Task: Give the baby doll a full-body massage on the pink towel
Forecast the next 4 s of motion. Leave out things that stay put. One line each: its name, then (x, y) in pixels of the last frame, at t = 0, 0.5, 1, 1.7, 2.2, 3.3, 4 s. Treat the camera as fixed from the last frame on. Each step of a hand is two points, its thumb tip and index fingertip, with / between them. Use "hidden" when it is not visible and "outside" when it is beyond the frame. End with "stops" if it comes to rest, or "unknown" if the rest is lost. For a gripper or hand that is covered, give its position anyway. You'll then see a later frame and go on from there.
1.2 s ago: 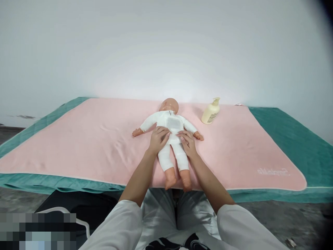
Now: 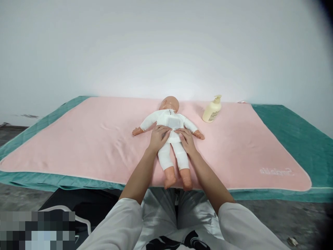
left hand: (170, 131)/(172, 131) (170, 132)/(173, 131) (171, 132)/(172, 125) (171, 122)/(170, 121) (169, 122)/(171, 121) (169, 121)/(171, 118) (169, 121)/(170, 116)
right hand: (180, 134)/(174, 131) (181, 133)/(176, 129) (178, 132)/(173, 127) (179, 120)/(174, 122) (177, 121)/(172, 121) (176, 120)/(172, 118) (176, 121)/(172, 117)

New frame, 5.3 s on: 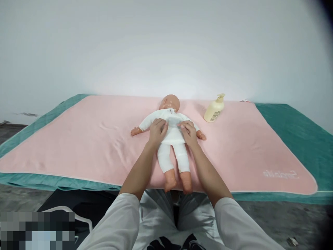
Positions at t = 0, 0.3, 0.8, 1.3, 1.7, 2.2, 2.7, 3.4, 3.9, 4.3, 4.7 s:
left hand: (167, 123)/(169, 127) (170, 135)/(170, 139) (171, 134)/(171, 138) (170, 133)/(172, 134) (171, 133)/(172, 135) (170, 133)/(172, 131) (171, 133)/(174, 132) (171, 122)/(171, 126) (170, 123)/(172, 125) (169, 123)/(172, 125) (170, 123)/(171, 119)
right hand: (182, 126)/(177, 125) (181, 136)/(175, 138) (178, 136)/(174, 139) (181, 134)/(176, 135) (180, 133)/(175, 136) (182, 133)/(176, 132) (179, 131)/(174, 132) (179, 123)/(175, 125) (178, 123)/(174, 123) (177, 125)/(173, 124) (176, 125)/(173, 119)

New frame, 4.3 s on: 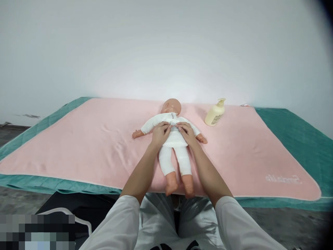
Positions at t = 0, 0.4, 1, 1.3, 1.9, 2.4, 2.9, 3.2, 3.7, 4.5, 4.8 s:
left hand: (171, 126)/(173, 128) (172, 126)/(173, 122) (171, 117)/(171, 124) (169, 120)/(172, 121) (171, 121)/(172, 121) (170, 121)/(172, 118) (172, 122)/(173, 119) (171, 122)/(172, 119) (170, 132)/(174, 134) (175, 138)/(176, 143) (173, 138)/(176, 141)
right hand: (178, 128)/(175, 127) (178, 128)/(174, 122) (178, 121)/(175, 125) (178, 123)/(175, 121) (178, 123)/(174, 121) (178, 123)/(174, 119) (177, 123)/(173, 119) (179, 123)/(174, 119) (186, 132)/(180, 128) (181, 136)/(178, 143) (183, 136)/(177, 140)

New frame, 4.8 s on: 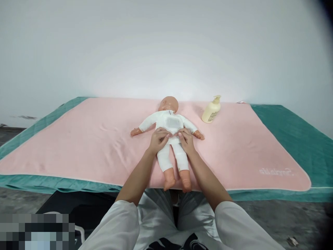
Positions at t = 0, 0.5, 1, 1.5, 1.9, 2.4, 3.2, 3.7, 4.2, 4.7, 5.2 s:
left hand: (170, 135)/(173, 138) (171, 133)/(173, 135) (170, 132)/(172, 134) (169, 131)/(171, 132) (169, 132)/(171, 132) (171, 124)/(169, 125) (170, 120)/(169, 124) (166, 118)/(168, 118) (167, 119)/(169, 120) (167, 119)/(168, 116) (167, 119)/(169, 117)
right hand: (180, 133)/(174, 137) (180, 130)/(175, 135) (180, 131)/(175, 134) (179, 130)/(173, 131) (179, 130)/(174, 132) (173, 122)/(170, 122) (173, 120)/(172, 123) (174, 119)/(171, 118) (173, 119)/(170, 121) (173, 120)/(170, 117) (172, 119)/(169, 118)

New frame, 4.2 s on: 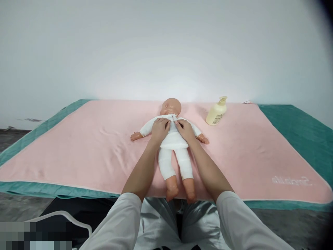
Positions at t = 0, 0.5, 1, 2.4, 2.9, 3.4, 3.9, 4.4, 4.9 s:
left hand: (169, 122)/(171, 123) (169, 122)/(170, 119) (169, 123)/(171, 120) (167, 138)/(172, 138) (172, 142)/(175, 145) (171, 141)/(174, 143) (172, 140)/(175, 141) (172, 140)/(175, 141) (172, 139)/(175, 137)
right hand: (175, 122)/(173, 124) (175, 123)/(173, 120) (175, 122)/(171, 121) (185, 139)/(180, 136) (183, 141)/(178, 145) (183, 142)/(178, 143) (184, 139)/(178, 141) (182, 140)/(178, 141) (183, 140)/(177, 138)

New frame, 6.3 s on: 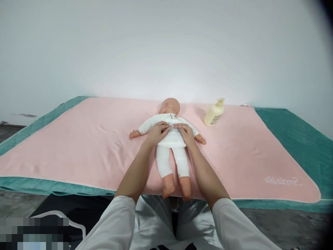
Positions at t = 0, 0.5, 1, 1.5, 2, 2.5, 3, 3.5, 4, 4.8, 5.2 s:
left hand: (170, 128)/(171, 128) (169, 127)/(172, 125) (169, 127)/(171, 123) (171, 122)/(171, 124) (167, 123)/(170, 121) (168, 124)/(171, 123) (167, 123)/(170, 120) (169, 123)/(171, 120) (167, 124)/(170, 123) (168, 144)/(172, 144) (170, 143)/(174, 144)
right hand: (179, 125)/(173, 127) (177, 126)/(173, 126) (176, 126)/(173, 123) (177, 121)/(174, 126) (177, 123)/(173, 122) (176, 122)/(171, 123) (175, 123)/(171, 120) (175, 123)/(172, 120) (178, 125)/(175, 122) (181, 146)/(174, 146) (181, 142)/(175, 144)

